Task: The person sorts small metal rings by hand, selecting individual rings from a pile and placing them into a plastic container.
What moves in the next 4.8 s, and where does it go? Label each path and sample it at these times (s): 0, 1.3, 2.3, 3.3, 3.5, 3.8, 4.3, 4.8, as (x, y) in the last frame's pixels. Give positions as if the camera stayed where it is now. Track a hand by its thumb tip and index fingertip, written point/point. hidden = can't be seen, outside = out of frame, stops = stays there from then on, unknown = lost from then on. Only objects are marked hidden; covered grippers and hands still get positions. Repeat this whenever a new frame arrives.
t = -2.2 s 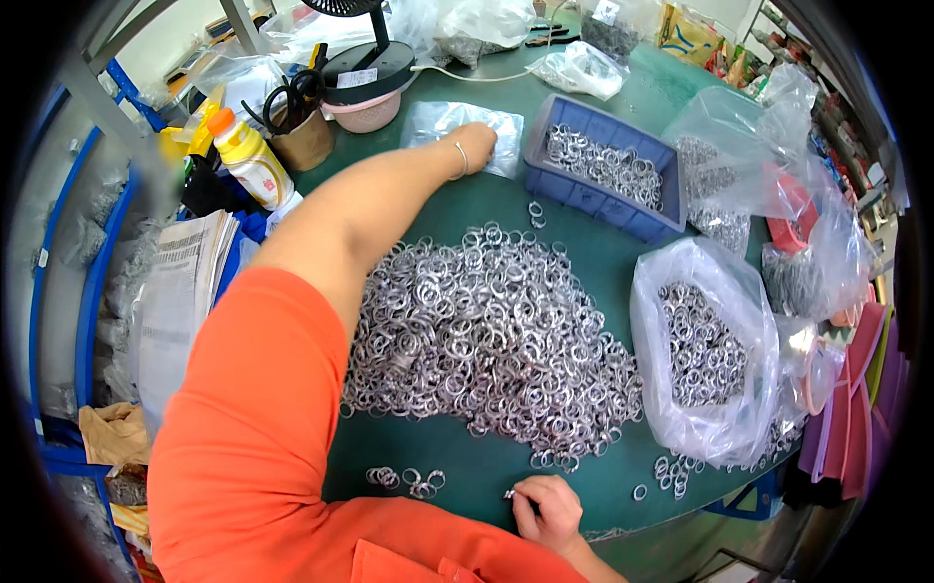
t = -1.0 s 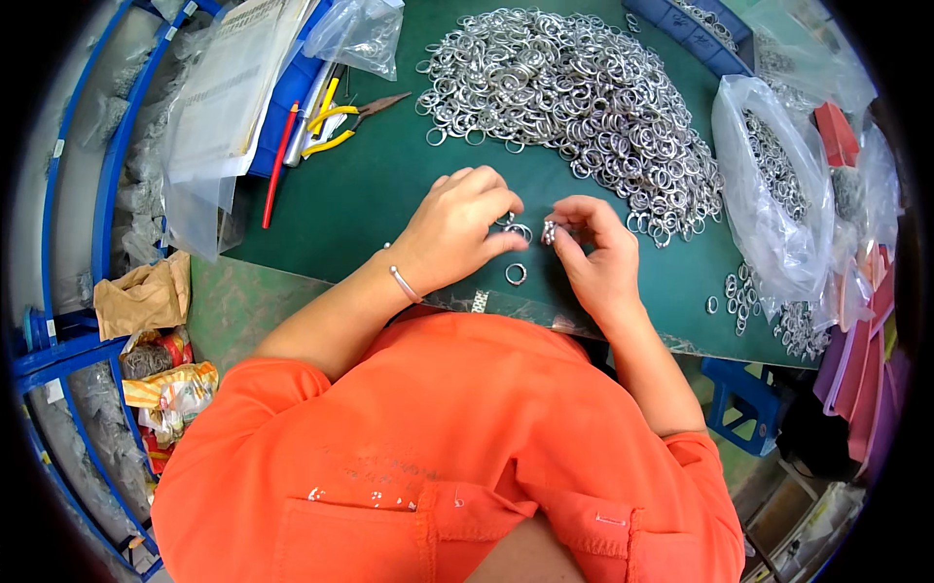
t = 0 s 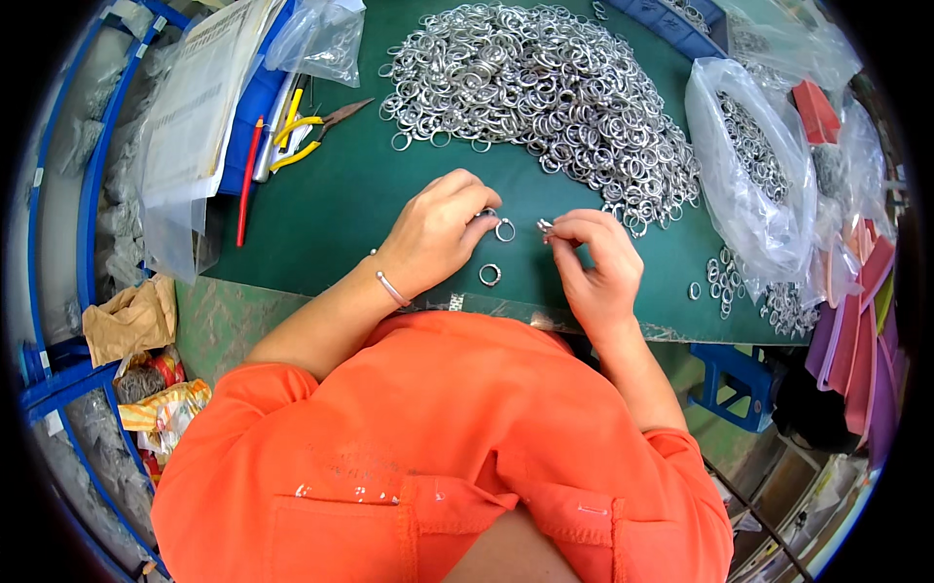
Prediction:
small stack of silver rings: (546, 227) (800, 170) hidden hidden hidden hidden hidden hidden
silver metal ring: hidden (484, 212) (537, 230) hidden hidden hidden hidden hidden
silver metal ring: hidden hidden hidden (474, 237) (485, 238) (494, 234) (506, 238) hidden
silver metal ring: hidden hidden hidden hidden (467, 238) (471, 234) (488, 239) hidden
left hand: (490, 216)/(494, 203) (471, 192)/(471, 173) (496, 233)/(494, 222) (465, 237)/(460, 223) (466, 232)/(462, 220) (468, 228)/(471, 218) (484, 236)/(495, 240) (453, 226)/(457, 203)
right hand: (560, 235)/(564, 230) (783, 172)/(789, 159) (525, 226)/(517, 214) (487, 246)/(493, 234) (496, 242)/(500, 232) (502, 237)/(498, 224) (503, 236)/(489, 221) (791, 193)/(797, 170)

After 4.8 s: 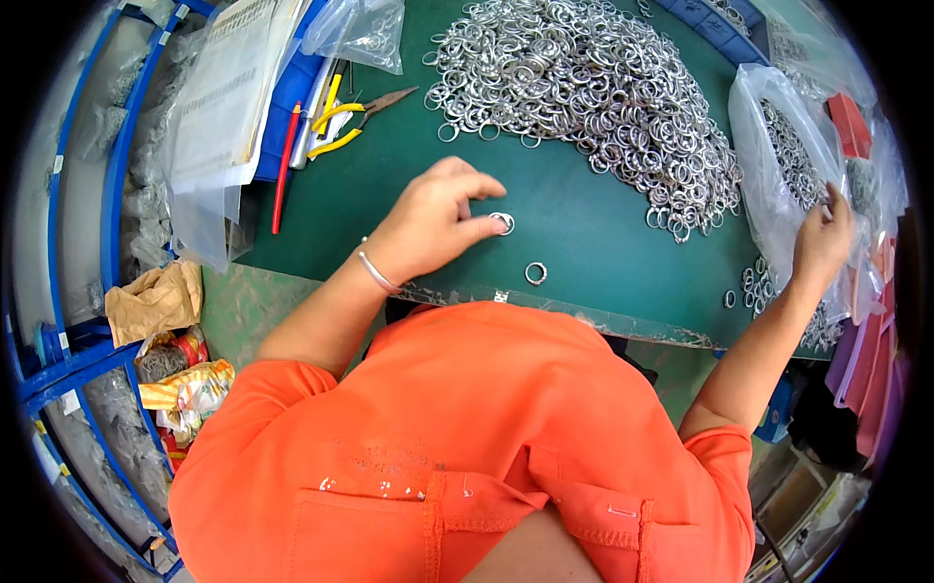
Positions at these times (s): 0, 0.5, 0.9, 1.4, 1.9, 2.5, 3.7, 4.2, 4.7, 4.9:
silver metal ring: (536, 273) (536, 273) (536, 273) (536, 273) (535, 274) (718, 261) stops
silver metal ring: (502, 223) (518, 221) (510, 203) hidden hidden hidden hidden hidden hidden hidden
silver metal ring: hidden hidden hidden hidden hidden (520, 196) (561, 227) (750, 191) hidden hidden
left hand: (495, 222)/(499, 199) (508, 222)/(509, 213) (521, 203)/(521, 191) (535, 192)/(543, 181) (480, 142)/(469, 119) (519, 199)/(519, 186) (551, 218)/(547, 212) (524, 181)/(526, 157) (524, 202)/(524, 182) (523, 195)/(524, 170)
right hand: (821, 202)/(827, 179) (535, 228)/(533, 213) (565, 212)/(557, 198) (701, 182)/(704, 165) (547, 273)/(551, 257) (631, 219)/(628, 203) (561, 226)/(546, 201) (735, 170)/(733, 139) (591, 193)/(596, 181) (577, 199)/(572, 188)

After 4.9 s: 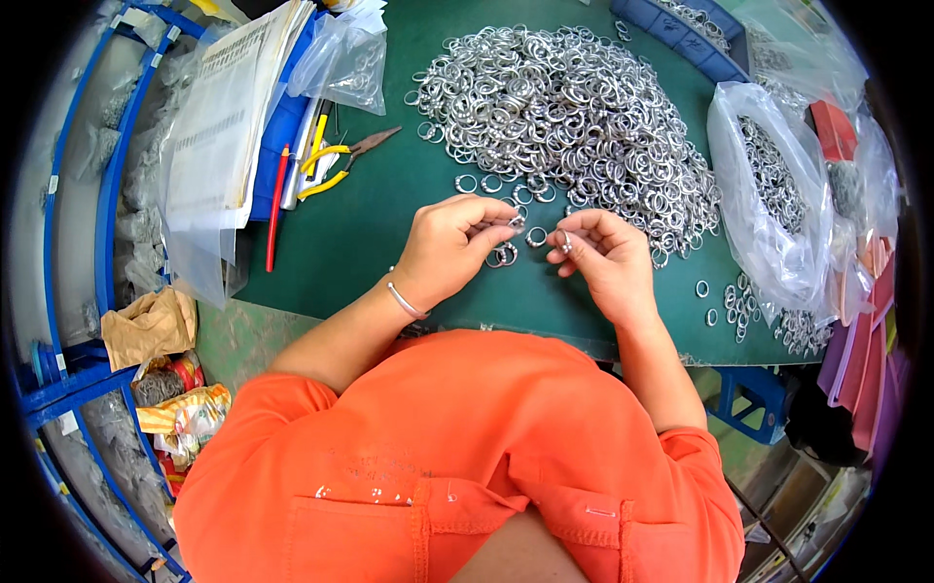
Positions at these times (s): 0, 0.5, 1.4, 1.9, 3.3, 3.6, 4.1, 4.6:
silver metal ring: (566, 243) (546, 257) (785, 211) hidden hidden hidden hidden hidden
silver metal ring: (517, 222) (522, 243) hidden hidden hidden hidden hidden hidden
silver metal ring: hidden hidden hidden hidden hidden (693, 224) (558, 231) (600, 238)
left hand: (509, 232)/(510, 207) (518, 233)/(518, 221) (514, 211)/(520, 197) (574, 235)/(575, 209) (510, 212)/(508, 203) (515, 213)/(511, 197) (521, 226)/(520, 220) (523, 235)/(528, 236)
right hand: (561, 234)/(556, 224) (540, 246)/(534, 225) (781, 203)/(786, 181) (586, 233)/(588, 226) (717, 206)/(719, 198) (672, 203)/(673, 177) (563, 234)/(567, 225) (604, 240)/(597, 228)

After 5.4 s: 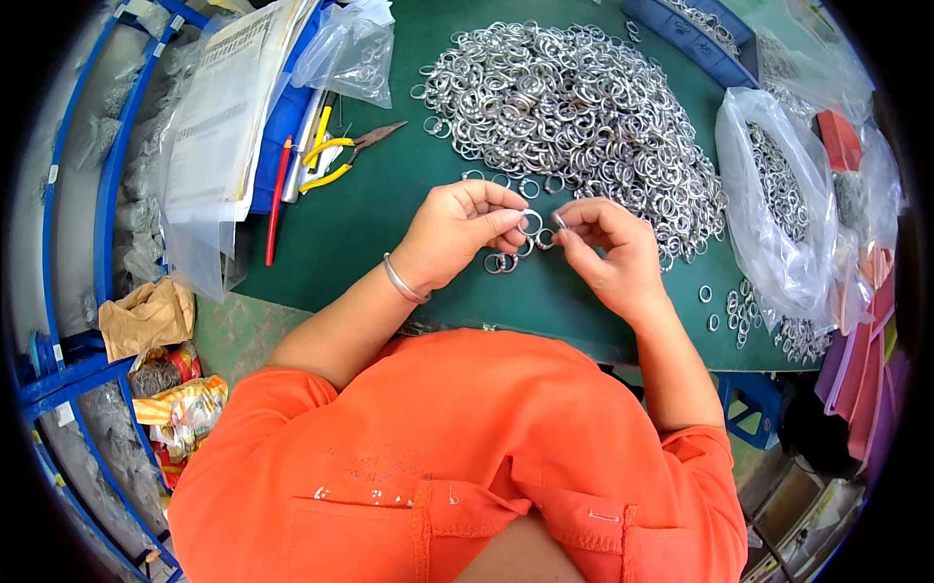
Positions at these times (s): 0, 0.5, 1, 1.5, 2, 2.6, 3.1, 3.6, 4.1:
silver metal ring: (530, 222) (555, 242) hidden hidden hidden hidden hidden hidden hidden
silver metal ring: hidden (475, 179) (478, 183) (508, 226) (770, 204) hidden hidden hidden hidden
silver metal ring: hidden hidden hidden hidden (534, 188) (541, 188) (560, 234) hidden hidden
left hand: (515, 214)/(523, 206) (535, 246)/(538, 223) (483, 192)/(478, 174) (507, 220)/(510, 217) (509, 211)/(507, 204) (488, 199)/(485, 182) (528, 234)/(524, 207) (522, 248)/(525, 223) (525, 239)/(527, 231)
right hand: (563, 238)/(561, 225) (560, 250)/(565, 224) (765, 218)/(771, 196) (566, 205)/(552, 190) (770, 213)/(771, 194) (552, 192)/(548, 181) (565, 237)/(566, 220) (593, 233)/(580, 214) (547, 254)/(534, 236)

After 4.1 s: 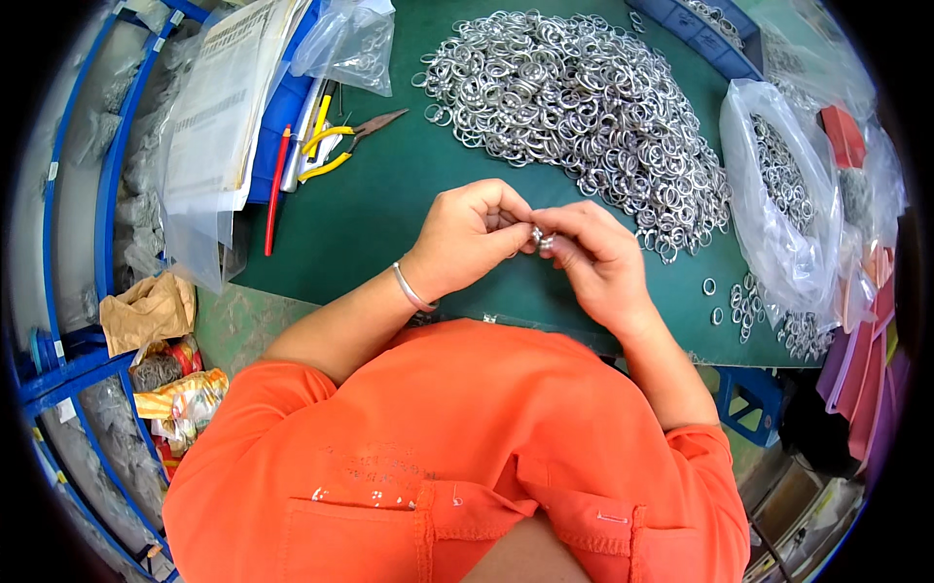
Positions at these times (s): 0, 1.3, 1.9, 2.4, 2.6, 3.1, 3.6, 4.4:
silver metal ring: hidden (540, 237) (550, 234) (819, 225) hidden hidden hidden hidden
left hand: (527, 228)/(529, 220) (534, 252)/(527, 227) (535, 245)/(533, 234) (522, 156)/(518, 148) (502, 147)/(505, 85) (514, 207)/(524, 192) (498, 227)/(510, 221) (565, 238)/(574, 227)
right hand: (550, 243)/(536, 225) (817, 233)/(823, 213) (572, 246)/(564, 231) (822, 227)/(824, 217) (678, 258)/(683, 251) (722, 266)/(724, 262) (718, 274)/(725, 269) (811, 216)/(815, 205)

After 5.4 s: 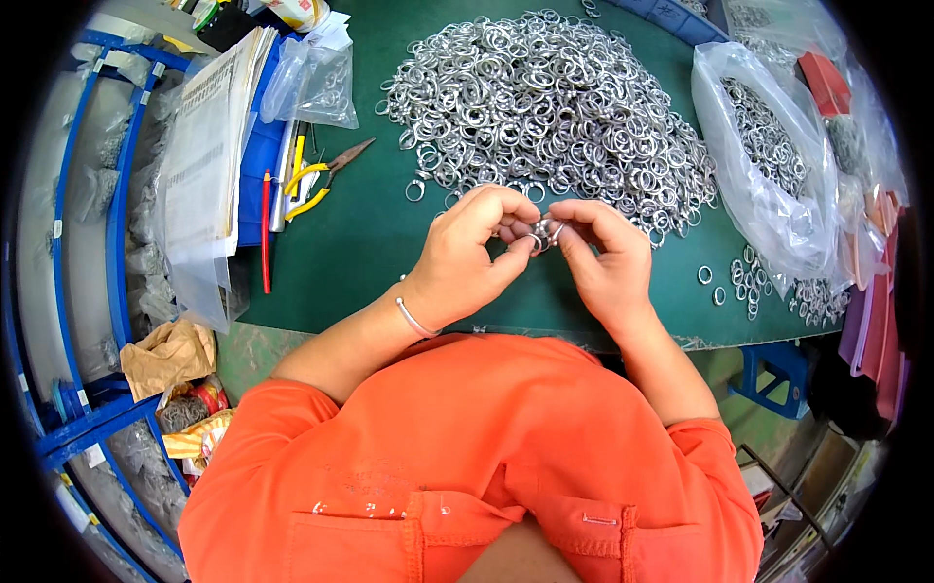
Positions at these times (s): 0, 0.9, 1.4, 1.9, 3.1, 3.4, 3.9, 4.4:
silver metal ring: (543, 230) (520, 230) (609, 217) hidden hidden hidden hidden hidden
silver metal ring: hidden hidden hidden (538, 192) (530, 242) (531, 192) (650, 74) (565, 224)
left hand: (529, 237)/(532, 222) (510, 223)/(517, 203) (520, 237)/(528, 226) (517, 217)/(520, 205) (515, 235)/(515, 227) (508, 222)/(518, 204) (493, 195)/(491, 186) (526, 212)/(527, 204)
right hand: (561, 228)/(556, 213) (545, 245)/(542, 227) (616, 211)/(612, 197) (559, 199)/(545, 184) (539, 243)/(534, 222) (555, 173)/(553, 158) (645, 72)/(645, 64) (563, 222)/(561, 209)

